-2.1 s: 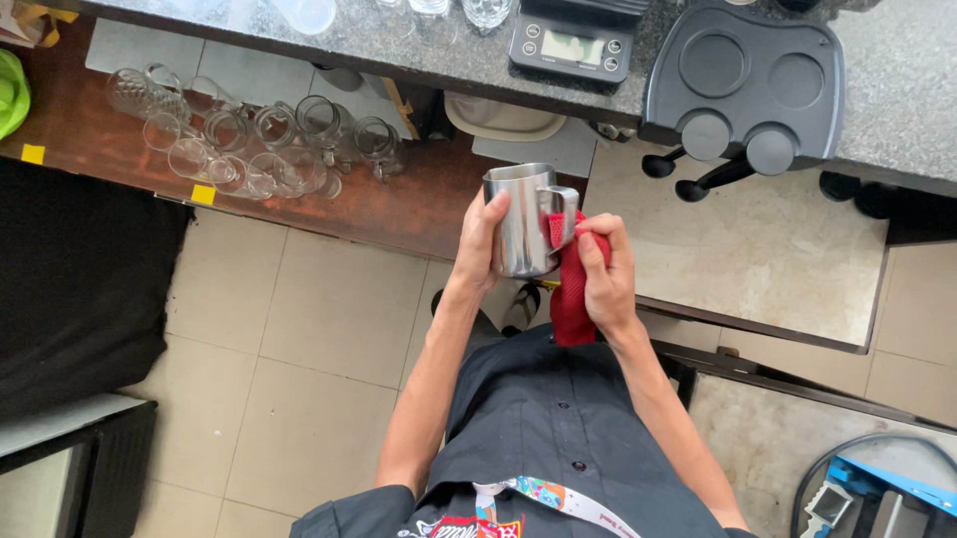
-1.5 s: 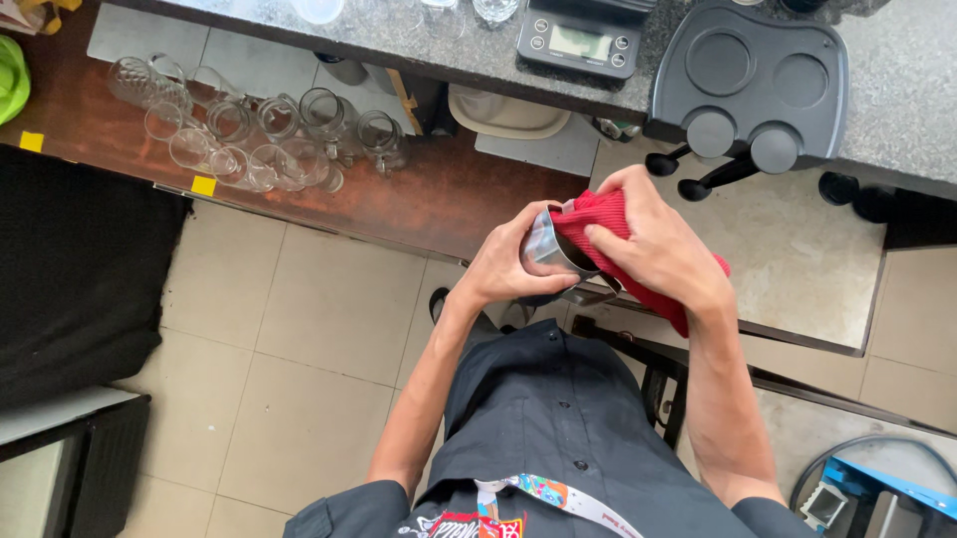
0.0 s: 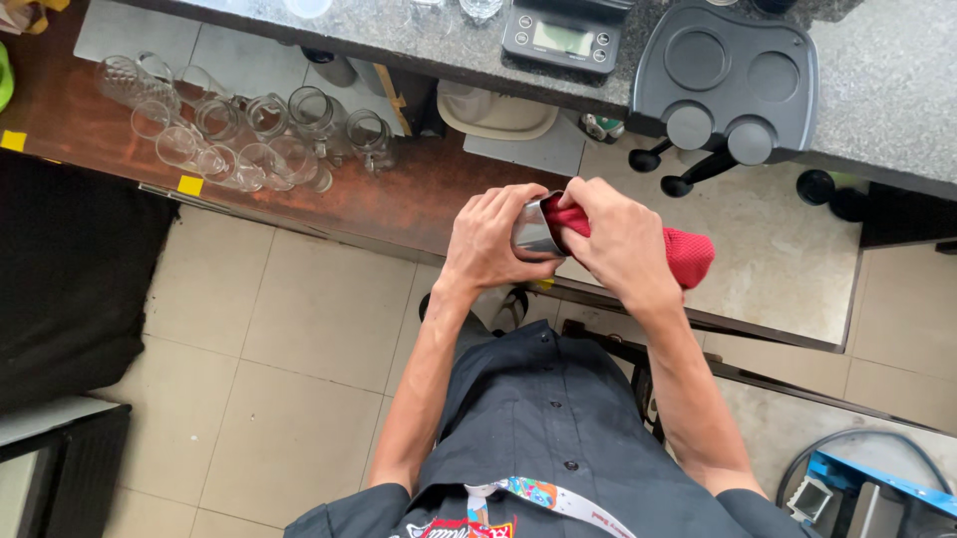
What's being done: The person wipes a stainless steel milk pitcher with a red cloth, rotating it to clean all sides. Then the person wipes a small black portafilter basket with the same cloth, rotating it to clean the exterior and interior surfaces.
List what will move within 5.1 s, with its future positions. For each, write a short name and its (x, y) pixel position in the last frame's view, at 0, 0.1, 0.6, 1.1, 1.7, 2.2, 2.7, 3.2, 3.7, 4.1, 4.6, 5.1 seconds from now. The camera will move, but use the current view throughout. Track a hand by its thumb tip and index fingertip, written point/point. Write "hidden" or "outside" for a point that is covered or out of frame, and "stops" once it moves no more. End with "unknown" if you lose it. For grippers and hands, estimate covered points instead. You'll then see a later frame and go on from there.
stainless steel milk pitcher: (538, 229) (541, 233) (553, 212) (606, 154) outside outside outside outside outside outside outside outside
red cloth: (665, 250) (666, 252) (643, 247) (664, 255) (816, 101) outside outside outside outside outside outside (737, 78)
left hand: (557, 253)/(541, 191) (557, 262)/(547, 197) (572, 246)/(549, 171) (617, 154)/(619, 90) outside outside outside outside outside outside outside (717, 51)/(735, 43)
right hand: (563, 226)/(568, 203) (566, 246)/(566, 222) (636, 193)/(652, 164) (689, 198)/(686, 170) (836, 25)/outside outside outside outside outside outside outside (755, 70)/(814, 29)

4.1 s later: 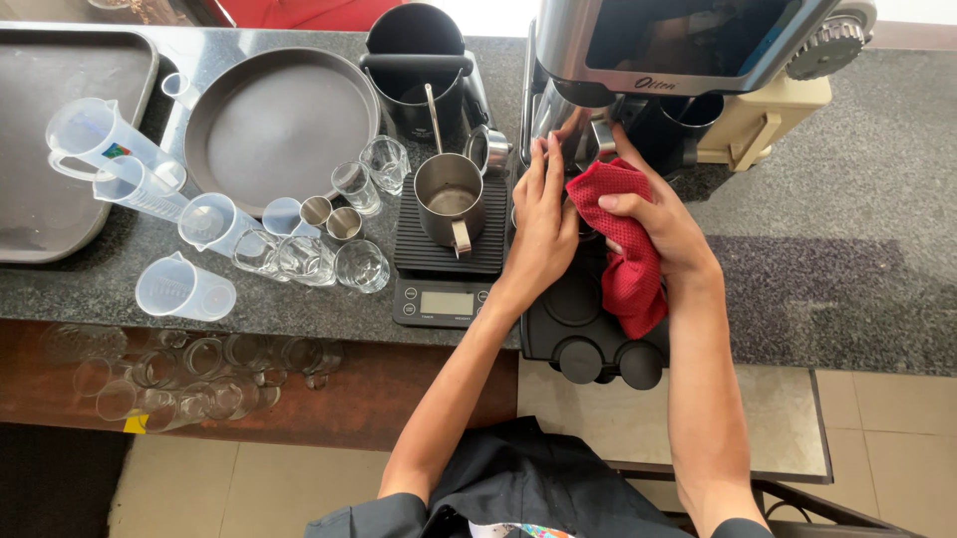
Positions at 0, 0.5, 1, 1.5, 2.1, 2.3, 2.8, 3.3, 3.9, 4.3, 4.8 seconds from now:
red cloth: (625, 247) (635, 253) (560, 345) (504, 419) (545, 434) (597, 440) (674, 427) (738, 381) (753, 305) (747, 300) (789, 325)
small round black coffee tool (basket or tamper): (635, 201) (635, 201) (635, 201) (635, 201) (635, 201) (635, 201) (635, 201) (635, 201) (635, 201) (651, 226) (661, 275)
left hand: (570, 201)/(549, 137) (566, 213)/(545, 168) (535, 328)/(555, 310) (497, 408)/(495, 383) (537, 396)/(530, 380) (580, 394)/(591, 373) (639, 387)/(608, 348) (709, 319)/(711, 296) (669, 257)/(668, 201) (667, 254)/(670, 199) (700, 315)/(675, 251)
right hand: (608, 199)/(610, 124) (616, 197)/(627, 139) (564, 352)/(610, 297) (522, 419)/(525, 408) (568, 439)/(570, 388) (588, 434)/(610, 374) (664, 403)/(691, 347) (724, 346)/(721, 301) (762, 259)/(733, 257) (755, 256)/(730, 249) (847, 283)/(794, 247)

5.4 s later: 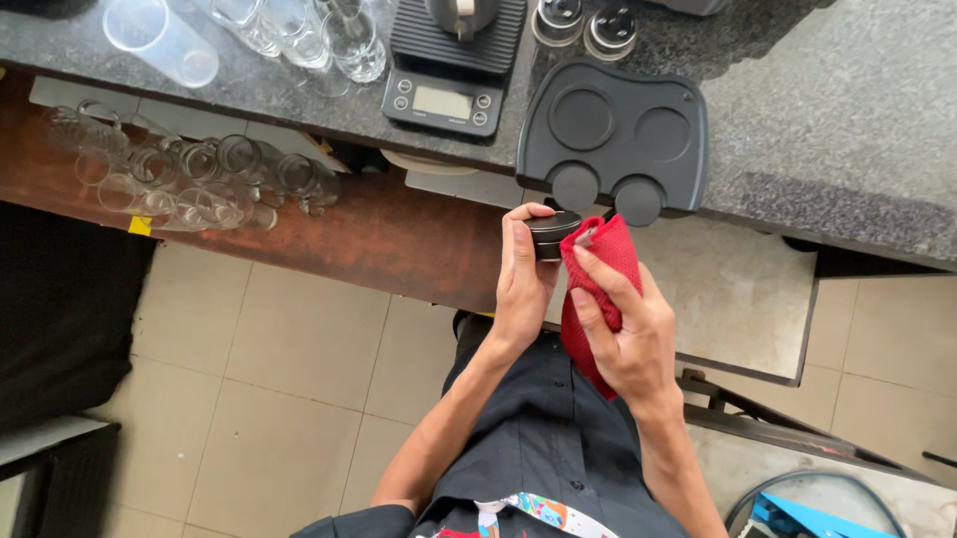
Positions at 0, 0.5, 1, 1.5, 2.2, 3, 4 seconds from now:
red cloth: (598, 296) (510, 317) (410, 339) (363, 313) (371, 271) (372, 271) (443, 319)
small round black coffee tool (basket or tamper): (553, 235) (481, 263) (418, 260) (386, 249) (372, 239) (372, 236) (436, 254)
left hand: (514, 227)/(546, 214) (463, 256)/(473, 245) (393, 257)/(405, 244) (362, 249)/(370, 233) (345, 238)/(356, 220) (348, 236)/(356, 217) (425, 254)/(427, 236)
right hand: (577, 291)/(583, 251) (495, 294)/(498, 261) (397, 317)/(402, 290) (352, 297)/(359, 272) (361, 241)/(369, 218) (365, 237)/(373, 215) (432, 294)/(441, 271)

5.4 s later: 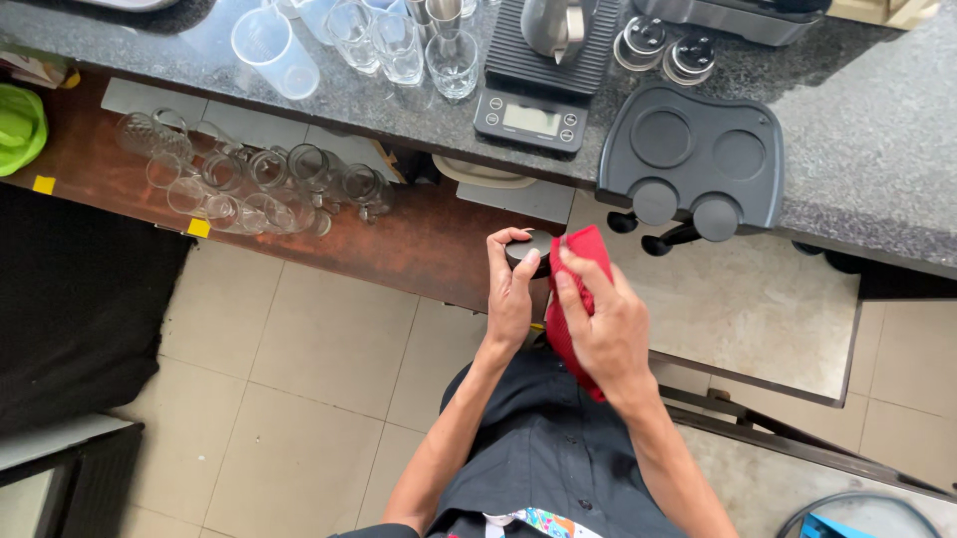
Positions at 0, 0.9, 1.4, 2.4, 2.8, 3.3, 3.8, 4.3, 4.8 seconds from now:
red cloth: (577, 302) (559, 277) (532, 281) (557, 266) (550, 267) (545, 274) (543, 267) (543, 290) (541, 317)
small round black coffee tool (basket or tamper): (529, 253) (516, 235) (495, 220) (515, 228) (510, 221) (502, 226) (504, 235) (505, 252) (505, 267)
left hand: (532, 255)/(527, 236) (518, 246)/(512, 223) (496, 231)/(486, 203) (518, 239)/(509, 210) (509, 231)/(501, 204) (504, 234)/(494, 208) (511, 223)/(500, 214) (508, 245)/(501, 224) (508, 260)/(501, 230)
right hand: (564, 274)/(564, 253) (545, 251)/(552, 231) (518, 253)/(523, 229) (545, 234)/(551, 211) (540, 238)/(544, 217) (532, 246)/(538, 224) (533, 238)/(538, 214) (534, 264)/(541, 239) (531, 288)/(538, 261)

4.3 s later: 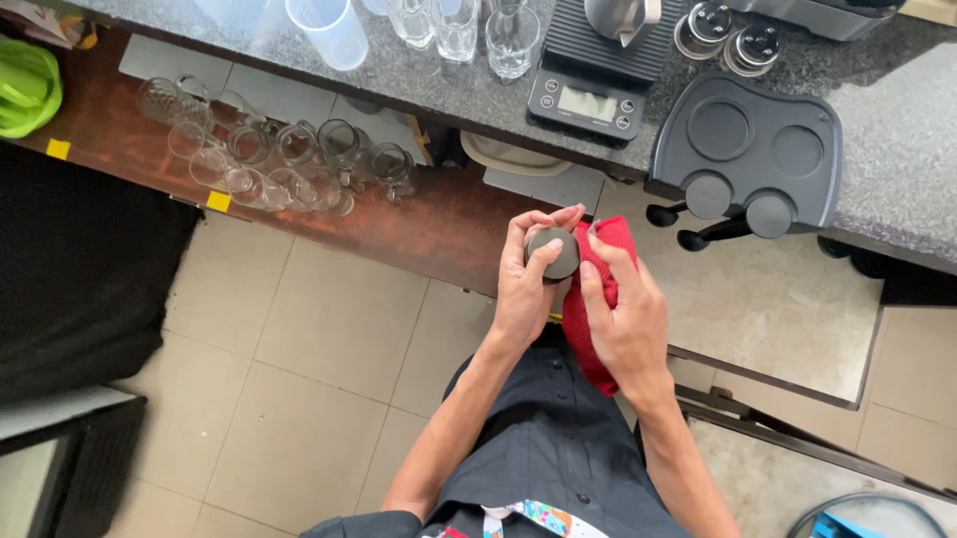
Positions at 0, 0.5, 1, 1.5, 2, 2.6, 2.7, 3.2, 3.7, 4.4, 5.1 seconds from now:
red cloth: (595, 296) (593, 323) (587, 338) (599, 352) (603, 347) (639, 315) (629, 328) (622, 331) (622, 325) (633, 301) (614, 323)
small round black coffee tool (basket or tamper): (552, 254) (553, 270) (550, 268) (567, 268) (570, 266) (588, 273) stops
left hand: (555, 247)/(548, 225) (557, 263)/(550, 232) (555, 259)/(548, 230) (573, 262)/(567, 237) (576, 259)/(570, 234) (554, 238)/(581, 237) (557, 237)/(578, 231) (561, 240)/(576, 232) stops
right hand: (588, 269)/(594, 243) (583, 293)/(590, 266) (579, 307)/(587, 280) (590, 322)/(598, 295) (597, 313)/(603, 286) (623, 291)/(625, 261) (609, 311)/(613, 281) (597, 322)/(601, 291) (596, 320)/(599, 288) (606, 295)/(609, 266) (587, 320)/(592, 290)

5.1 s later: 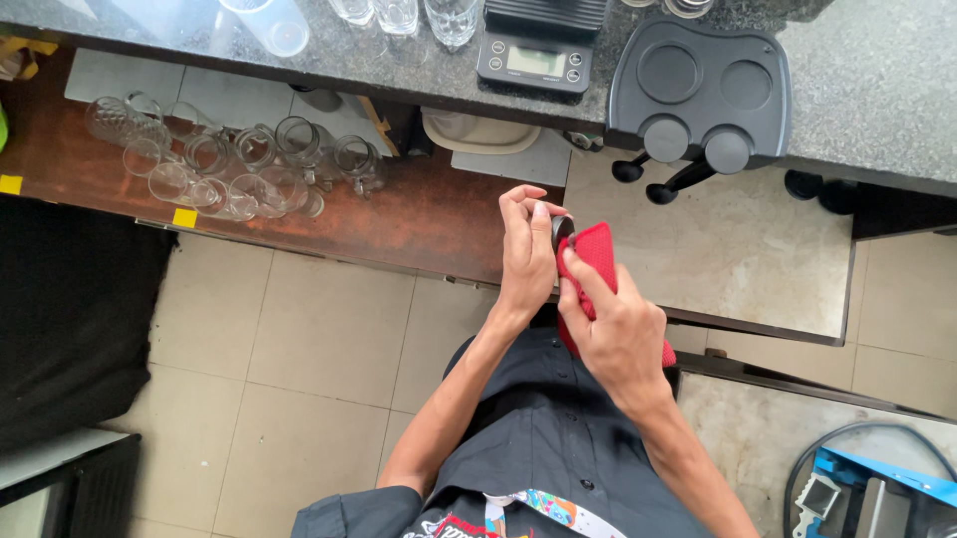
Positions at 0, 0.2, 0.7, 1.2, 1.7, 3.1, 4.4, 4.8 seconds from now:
red cloth: (591, 281) (602, 257) (610, 271) (618, 270) (615, 271) (595, 282) (616, 269) (623, 264)
small round black coffee tool (basket or tamper): (559, 235) (565, 246) (572, 253) (578, 256) (575, 256) (565, 244) (577, 236) (581, 239)
left hand: (539, 207)/(541, 195) (551, 216)/(552, 201) (560, 221)/(563, 209) (566, 222)/(570, 206) (562, 222)/(567, 205) (552, 216)/(553, 198) (561, 200)/(567, 185) (566, 201)/(576, 186)
right hand: (564, 281)/(567, 250) (579, 259)/(582, 228) (587, 270)/(592, 240) (598, 268)/(601, 238) (595, 267)/(597, 235) (570, 283)/(574, 255) (591, 264)/(599, 235) (603, 249)/(611, 222)

